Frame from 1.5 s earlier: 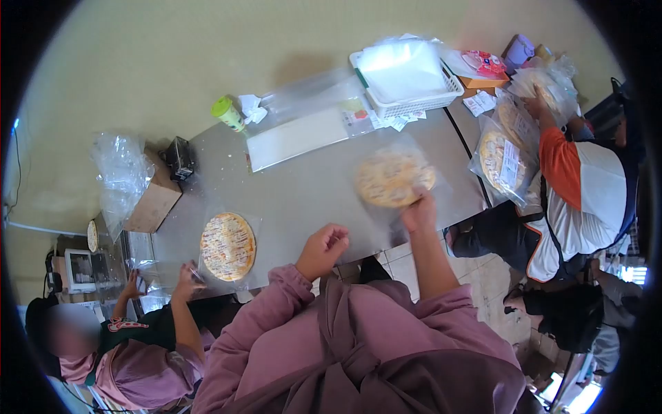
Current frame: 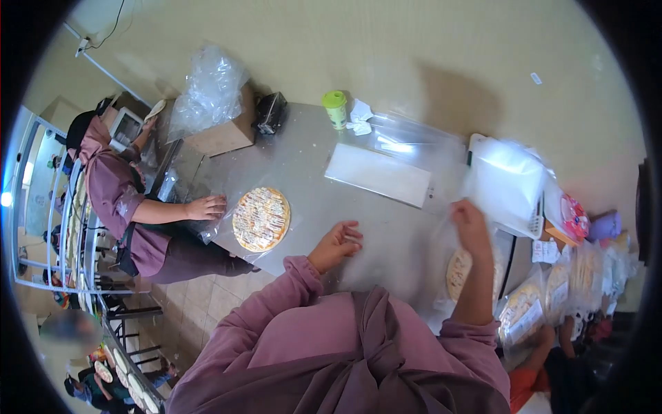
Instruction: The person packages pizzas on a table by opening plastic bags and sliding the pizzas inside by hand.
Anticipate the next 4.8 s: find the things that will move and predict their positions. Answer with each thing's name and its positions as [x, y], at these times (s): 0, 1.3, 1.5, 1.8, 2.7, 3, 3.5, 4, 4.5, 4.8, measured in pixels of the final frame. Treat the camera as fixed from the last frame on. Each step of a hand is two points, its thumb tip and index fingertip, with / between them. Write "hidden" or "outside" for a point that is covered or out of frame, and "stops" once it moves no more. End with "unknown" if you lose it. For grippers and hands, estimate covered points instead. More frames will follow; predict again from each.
sauce-drizzled pizza: [261, 218] [261, 218] [261, 218] [261, 218] [257, 219] [290, 238] [309, 256] [390, 254] hidden hidden
clear plastic bag: [405, 254] [242, 319] [234, 312] [250, 306] [243, 313] [241, 313] [209, 276] [300, 197] [391, 209] [380, 236]
left hand: [357, 245]/[358, 224] [229, 317]/[224, 315] [213, 312]/[214, 304] [224, 328]/[234, 316] [211, 330]/[216, 316] [210, 325]/[214, 310] [173, 297]/[173, 272] [251, 215]/[261, 176] [359, 214]/[384, 190] [347, 239]/[377, 224]
right hand: [454, 213]/[454, 213] [241, 302]/[244, 297] [240, 305]/[235, 295] [251, 305]/[248, 288] [258, 251]/[260, 251] [320, 253]/[316, 256] [332, 258]/[321, 251] [430, 252]/[408, 233] unknown

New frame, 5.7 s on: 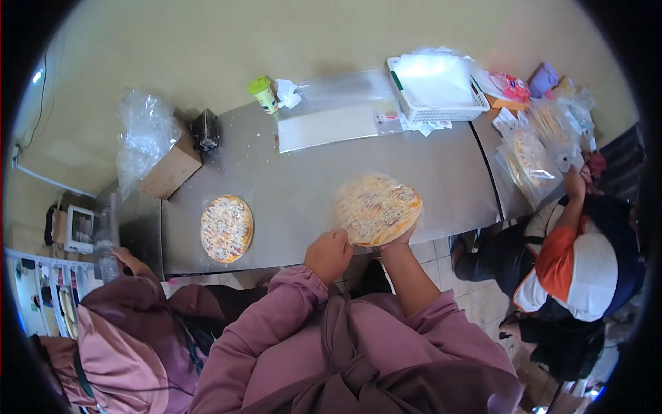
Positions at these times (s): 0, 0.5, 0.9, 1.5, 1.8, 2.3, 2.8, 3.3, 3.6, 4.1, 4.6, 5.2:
sauce-drizzled pizza: [378, 210] [349, 199] [373, 187] [450, 155] [443, 152] hidden hidden hidden hidden hidden hidden hidden
clear plastic bag: [367, 207] [350, 200] [369, 188] [452, 164] [445, 160] hidden hidden hidden hidden hidden hidden hidden
clear plastic bag: hidden hidden hidden hidden [441, 78] [426, 108] [338, 191] [227, 294] [236, 329] [243, 341] [260, 329] [264, 334]
left hand: [347, 242]/[342, 241] [361, 240]/[355, 240] [402, 237]/[397, 234] [416, 185]/[413, 184] [385, 171]/[384, 171] [356, 169]/[350, 155] [313, 224]/[319, 224] [247, 310]/[237, 311] [257, 341]/[246, 340] [240, 357]/[232, 343] [259, 360]/[249, 341] [260, 364]/[250, 347]
right hand: [421, 202]/[394, 185] [379, 206]/[371, 186] [400, 193]/[388, 188] [471, 145]/[471, 148] [422, 97]/[425, 94] [410, 107]/[414, 111] [405, 154]/[401, 163] [240, 291]/[228, 282] [232, 320]/[234, 316] [246, 325]/[232, 320] [259, 286]/[256, 283] [248, 248]/[251, 249]

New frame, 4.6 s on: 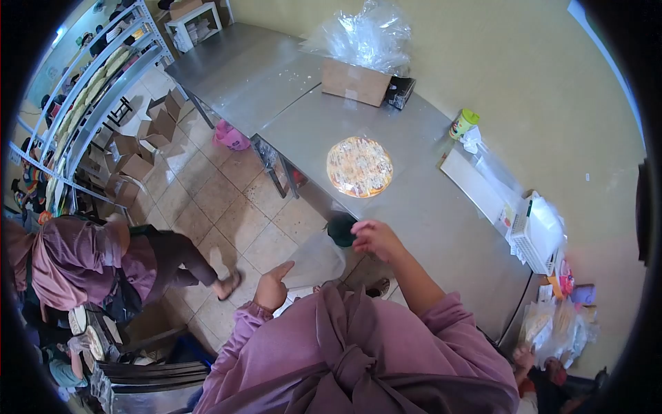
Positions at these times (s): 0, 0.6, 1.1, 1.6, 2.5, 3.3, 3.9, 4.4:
sauce-drizzled pizza: [359, 167] [360, 167] [433, 239] [438, 249] [454, 272] [455, 249] [457, 241] [438, 239]
clear plastic bag: [313, 263] [307, 269] [292, 227] [397, 152] [488, 186] [455, 219] [464, 237] [444, 240]
left hand: [280, 285]/[292, 263] [274, 288]/[282, 267] [256, 253]/[262, 219] [357, 180]/[367, 141] [471, 199]/[488, 189] [433, 223]/[432, 219] [448, 260]/[443, 259] [444, 285]/[442, 282]
right hand: [360, 234]/[355, 228] [368, 198]/[366, 200] [472, 252]/[469, 250] [475, 240]/[465, 230] [491, 261]/[484, 249] [484, 255]/[475, 237] [485, 250]/[481, 232] [458, 247]/[446, 236]

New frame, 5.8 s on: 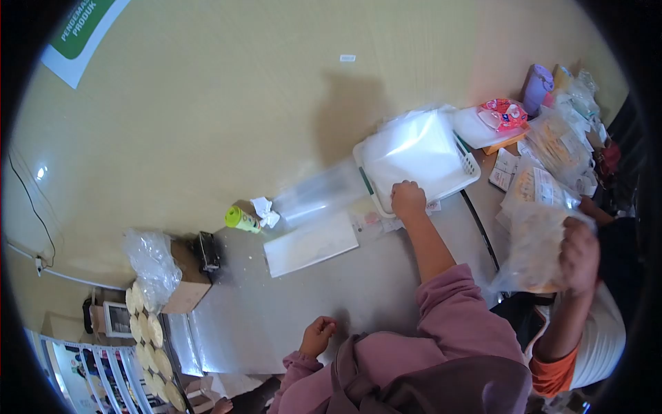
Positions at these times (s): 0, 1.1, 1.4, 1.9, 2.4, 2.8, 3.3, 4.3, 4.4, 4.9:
clear plastic bag: [416, 155] [303, 362] [267, 391] outside outside outside [261, 396] [241, 302] [251, 296] [254, 317]
left hand: [333, 325]/[335, 323] [286, 377]/[293, 376] [262, 403]/[261, 402] outside outside outside outside/[261, 404] [254, 343]/[259, 329] [265, 339]/[271, 325] [242, 338]/[235, 326]
right hand: [395, 197]/[398, 194] [329, 341]/[330, 338] [277, 367]/[267, 355] outside outside [248, 413]/[239, 413] [261, 384]/[257, 380] [408, 318]/[410, 315] [412, 317]/[414, 315] [416, 301]/[415, 299]

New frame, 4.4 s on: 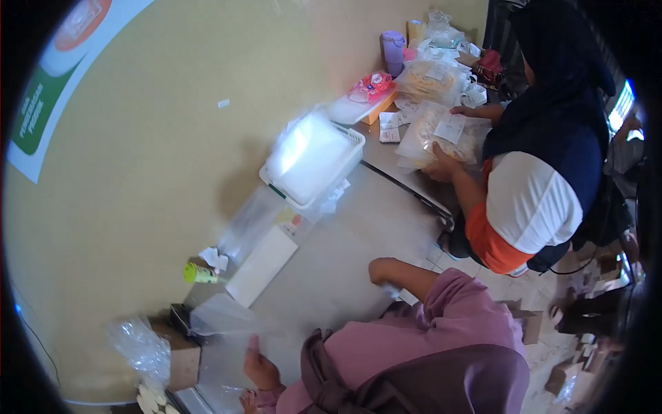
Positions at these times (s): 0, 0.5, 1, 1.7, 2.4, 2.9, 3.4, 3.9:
clear plastic bag: [224, 319] [250, 359] [242, 346] [250, 340] [282, 331] [278, 331] [283, 339] [267, 325]
small white paper slip: [213, 258] [213, 258] [213, 258] [213, 258] [213, 258] [213, 258] [215, 259] [235, 268]
left hand: [256, 355]/[253, 338] [250, 382]/[238, 374] [272, 375]/[264, 364] [272, 386]/[258, 371] [284, 366]/[278, 355] [286, 365]/[297, 354] [289, 369]/[304, 361] [250, 347]/[269, 342]
right hand: [375, 279]/[377, 278] [367, 262]/[367, 262] [372, 276]/[371, 274] [374, 289]/[372, 287] [343, 307]/[338, 304] [286, 296]/[279, 292] [224, 267]/[222, 266] [242, 270]/[239, 267]

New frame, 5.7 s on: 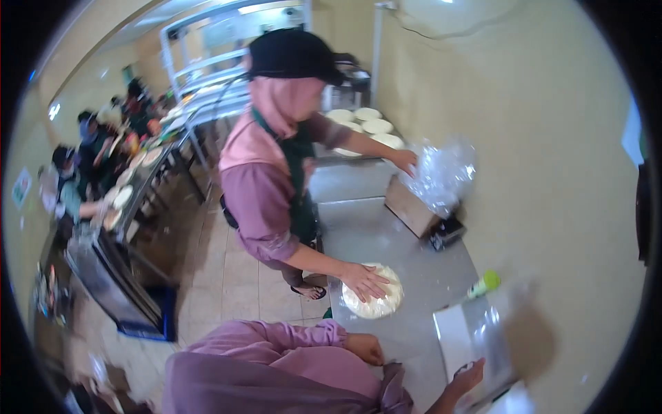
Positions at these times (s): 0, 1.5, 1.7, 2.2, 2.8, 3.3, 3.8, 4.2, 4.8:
cheese pizza: [372, 291] [372, 291] [372, 291] [372, 291] [373, 288] [390, 332] [411, 392] [403, 402] hidden
clear plastic bag: hidden [284, 328] [266, 320] [258, 322] [260, 322] [286, 303] [395, 314] [427, 334] [397, 362]
small white paper slip: [465, 368] hidden [486, 314] stops
left hand: [379, 364]/[381, 364] [271, 328]/[284, 319] [232, 313]/[251, 307] [229, 313]/[247, 309] [230, 316]/[249, 310] [247, 306]/[271, 299] [354, 301]/[382, 294] [406, 325]/[431, 324] [382, 344]/[406, 351]
right hand: [475, 359]/[479, 355] [284, 327]/[287, 323] [273, 338]/[278, 334] [382, 326]/[386, 327] [386, 298]/[390, 300] [414, 342]/[411, 336] [433, 406]/[433, 389] outside/[425, 403] unknown

